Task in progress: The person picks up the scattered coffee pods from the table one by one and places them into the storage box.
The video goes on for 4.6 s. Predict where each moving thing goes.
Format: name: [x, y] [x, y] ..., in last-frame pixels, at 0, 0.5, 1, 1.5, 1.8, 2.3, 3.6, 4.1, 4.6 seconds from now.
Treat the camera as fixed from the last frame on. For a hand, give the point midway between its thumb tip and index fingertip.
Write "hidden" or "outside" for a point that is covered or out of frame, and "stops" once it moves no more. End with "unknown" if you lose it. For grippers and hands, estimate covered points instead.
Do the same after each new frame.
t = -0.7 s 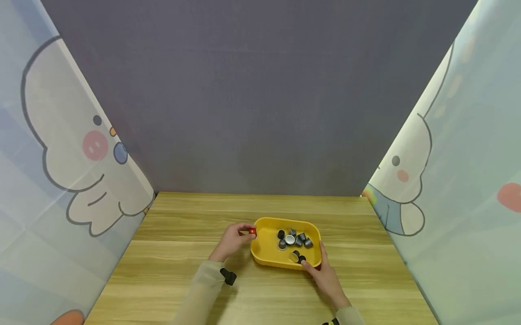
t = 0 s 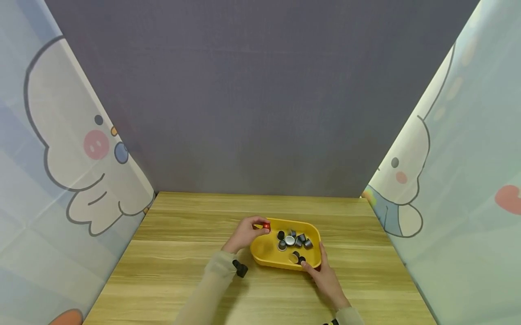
red coffee pod: [266, 227] [278, 226] [288, 223] [298, 223] [301, 225] [304, 229] [304, 254] stops
left hand: [270, 231] [282, 230] [291, 228] [303, 229] [305, 231] [307, 237] [309, 238] [308, 236] [307, 227]

